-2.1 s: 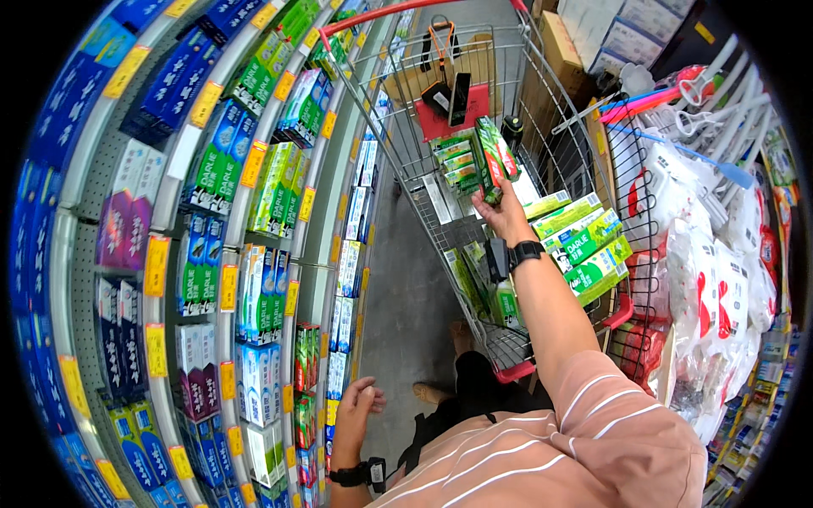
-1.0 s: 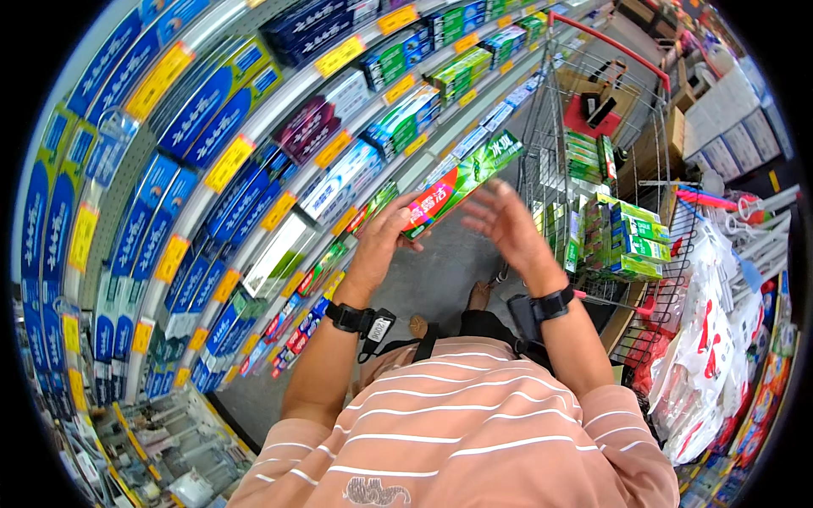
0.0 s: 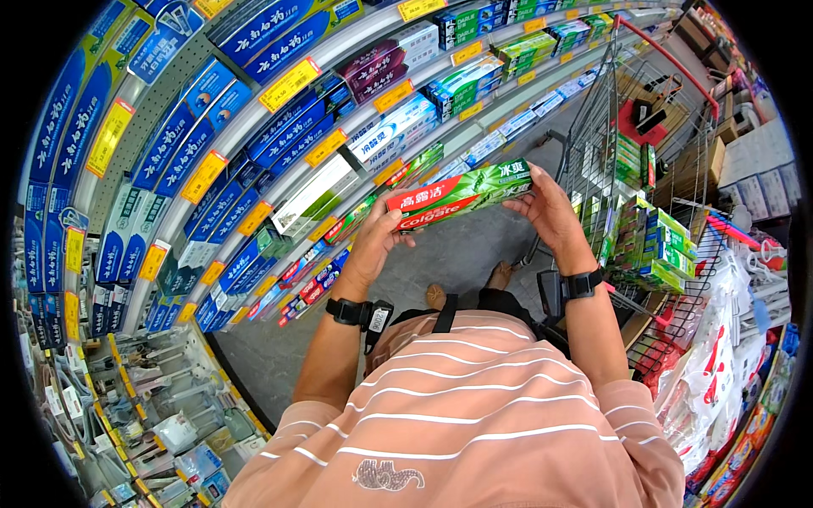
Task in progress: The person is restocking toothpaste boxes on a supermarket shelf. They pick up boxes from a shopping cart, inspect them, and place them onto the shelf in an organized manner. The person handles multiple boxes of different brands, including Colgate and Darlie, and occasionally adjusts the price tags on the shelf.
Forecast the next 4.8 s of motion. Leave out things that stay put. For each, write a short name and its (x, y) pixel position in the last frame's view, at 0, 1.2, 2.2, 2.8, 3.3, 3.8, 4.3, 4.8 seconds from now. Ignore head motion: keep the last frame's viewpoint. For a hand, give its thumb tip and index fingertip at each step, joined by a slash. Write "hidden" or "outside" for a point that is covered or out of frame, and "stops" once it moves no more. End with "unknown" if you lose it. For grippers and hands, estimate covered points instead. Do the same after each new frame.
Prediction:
red and green Colgate toothpaste box: (457, 196) (448, 216) (459, 196) (467, 185) (468, 177) (440, 180) (425, 173) (423, 171)
left hand: (393, 205)/(409, 195) (373, 204)/(407, 228) (413, 219)/(410, 201) (423, 220)/(412, 204) (433, 217)/(416, 201) (410, 210)/(405, 209) (398, 202)/(395, 202) (393, 198)/(389, 203)
right hand: (537, 169)/(516, 164) (507, 175)/(493, 204) (516, 176)/(501, 171) (517, 172)/(499, 166) (510, 168)/(494, 159) (465, 166)/(460, 168) (446, 164)/(444, 166) (442, 161)/(441, 163)

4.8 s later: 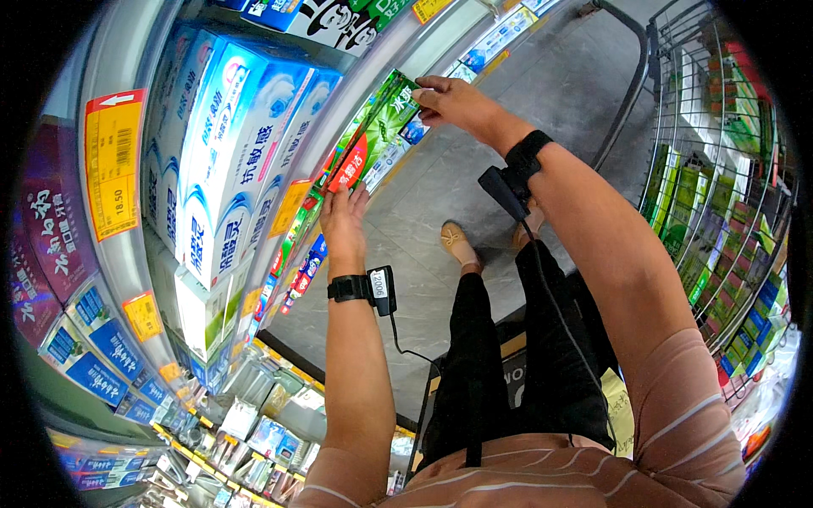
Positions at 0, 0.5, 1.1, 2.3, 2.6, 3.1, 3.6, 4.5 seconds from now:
red and green Colgate toothpaste box: hidden hidden hidden (750, 125) (759, 139) hidden (657, 453) (362, 441)
left hand: (339, 184)/(341, 179) (328, 172)/(332, 168) (329, 173)/(333, 172) (563, 235)/(535, 210) (562, 235)/(535, 211) (532, 323)/(525, 258) outside/(299, 375) (212, 460)/(227, 411)
right hand: (411, 94)/(414, 86) (391, 83)/(396, 76) (408, 87)/(416, 82) (747, 151)/(749, 160) (755, 144)/(745, 149) unknown

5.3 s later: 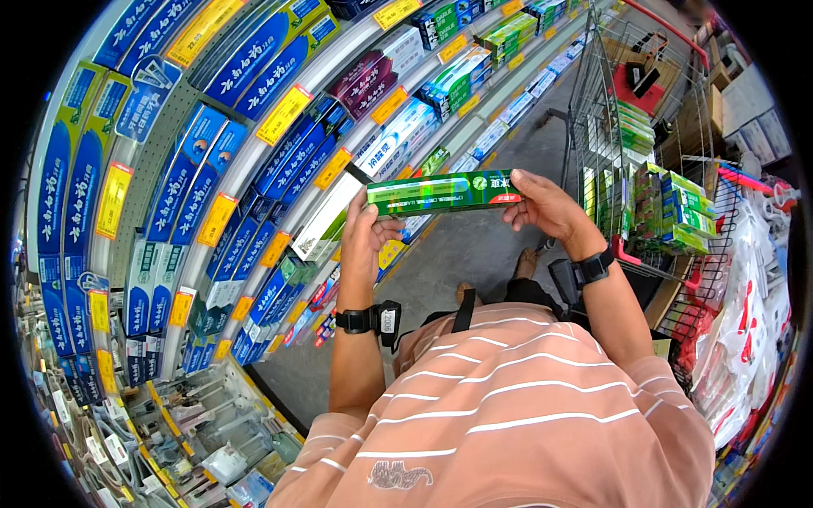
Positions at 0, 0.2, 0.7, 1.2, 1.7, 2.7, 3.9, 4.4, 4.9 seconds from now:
red and green Colgate toothpaste box: (443, 193) (443, 197) (441, 201) (437, 197) (438, 193) (465, 207) (457, 193) (430, 172) (426, 174)
left hand: (371, 206)/(373, 187) (373, 208)/(372, 184) (371, 207)/(370, 188) (367, 200)/(370, 185) (417, 196)/(441, 190) (400, 215)/(423, 218) (415, 221)/(415, 216) (403, 203)/(402, 206) (400, 198)/(399, 201)
right hand: (518, 171)/(497, 182) (517, 171)/(494, 174) (512, 185)/(495, 173) (511, 199)/(495, 182) (491, 194)/(477, 186) (513, 165)/(506, 190) (486, 167)/(482, 170) (453, 154)/(453, 155) (441, 157)/(440, 152)

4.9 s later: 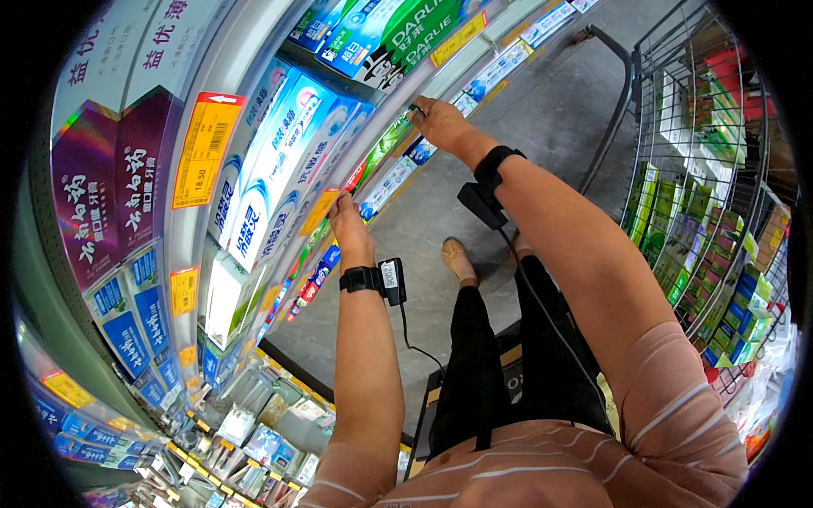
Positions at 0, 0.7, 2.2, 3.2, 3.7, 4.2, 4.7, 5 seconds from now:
green Darlie toothpaste box: (724, 146) (724, 146) (724, 146) hidden (743, 269) (620, 317) (605, 279) (612, 270)
wire shopping cart with red trim: (705, 178) (705, 178) (705, 178) (705, 178) (705, 178) (735, 186) (720, 166) (726, 163)
left hand: (342, 189)/(344, 187) (376, 227)/(382, 231) (538, 256)/(517, 245) (699, 304)/(667, 217) (645, 391)/(664, 267) (469, 366)/(544, 301) (484, 325)/(534, 265) (492, 305)/(543, 260)
right hand: (407, 115)/(408, 100) (449, 148)/(453, 139) (694, 114)/(677, 113) (787, 282)/(767, 242) (616, 397)/(588, 344) (662, 310)/(698, 298) (654, 285)/(648, 287) (664, 273)/(655, 276)

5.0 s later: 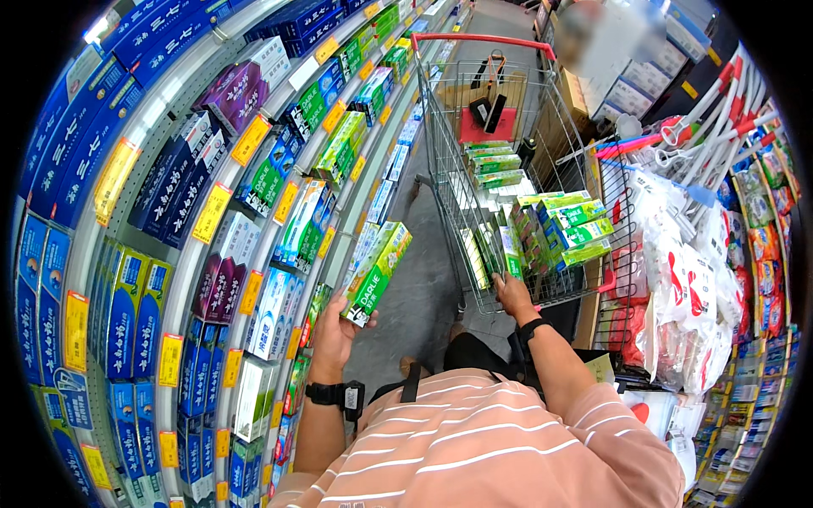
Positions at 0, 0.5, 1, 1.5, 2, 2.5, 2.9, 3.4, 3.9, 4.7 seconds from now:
green Darlie toothpaste box: (377, 273) (388, 258) (425, 250) (438, 246) (437, 235) (412, 237) (404, 240) (405, 280) (420, 292) (422, 293)
wire shopping cart with red trim: (511, 185) (512, 171) (515, 160) (520, 150) (490, 202) stops
left hand: (341, 296)/(359, 286) (353, 278)/(370, 271) (398, 266)/(406, 259) (411, 262)/(417, 258) (400, 254)/(424, 255) (365, 255)/(382, 255) (358, 256)/(380, 260) (366, 286)/(382, 296) (387, 295)/(400, 304) (391, 292)/(402, 301)
right hand: (494, 275)/(500, 283) (489, 250)/(496, 254) (476, 228)/(487, 235) (486, 203)/(494, 211) (459, 179)/(443, 196) (435, 179)/(425, 207) (424, 186)/(418, 212) (426, 239)/(422, 257) (438, 259)/(431, 276) (436, 268)/(435, 275)

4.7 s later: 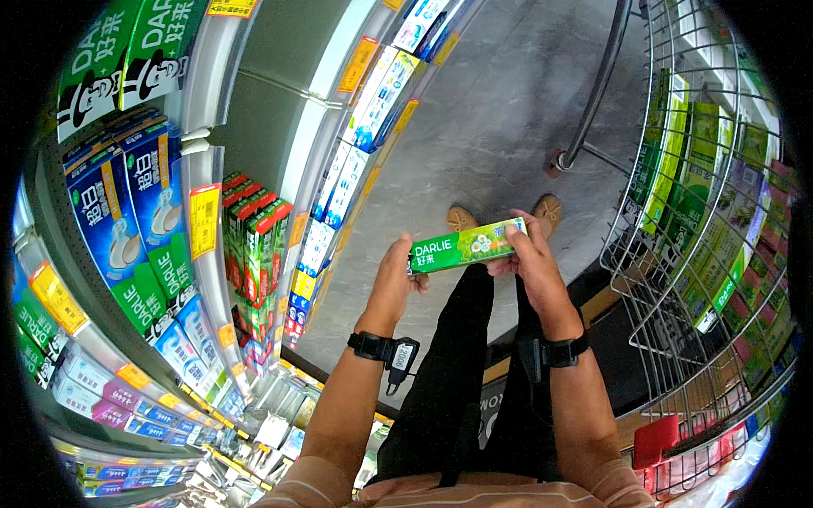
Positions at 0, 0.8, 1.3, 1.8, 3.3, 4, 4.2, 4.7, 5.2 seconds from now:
green Darlie toothpaste box: (467, 246) (473, 240) (466, 228) (469, 233) (469, 242) (471, 243) (466, 245) (473, 243) (474, 242)
yellow price tag: (358, 65) (358, 65) (358, 65) (358, 65) (358, 65) (358, 65) (367, 48) hidden hidden
left hand: (403, 234)/(422, 254) (413, 229)/(429, 244) (359, 119)/(343, 93) (364, 102)/(342, 84) (358, 117)/(332, 100) (364, 102)/(347, 82) (379, 69)/(362, 44) (386, 51)/(365, 48) (364, 49)/(354, 48)
right hand: (513, 225)/(508, 216) (516, 221)/(511, 210) (517, 220)/(518, 199) (519, 225)/(518, 204) (519, 232)/(516, 213) (523, 233)/(519, 215) (517, 233)/(515, 215) (524, 233)/(520, 215) (527, 232)/(522, 215)

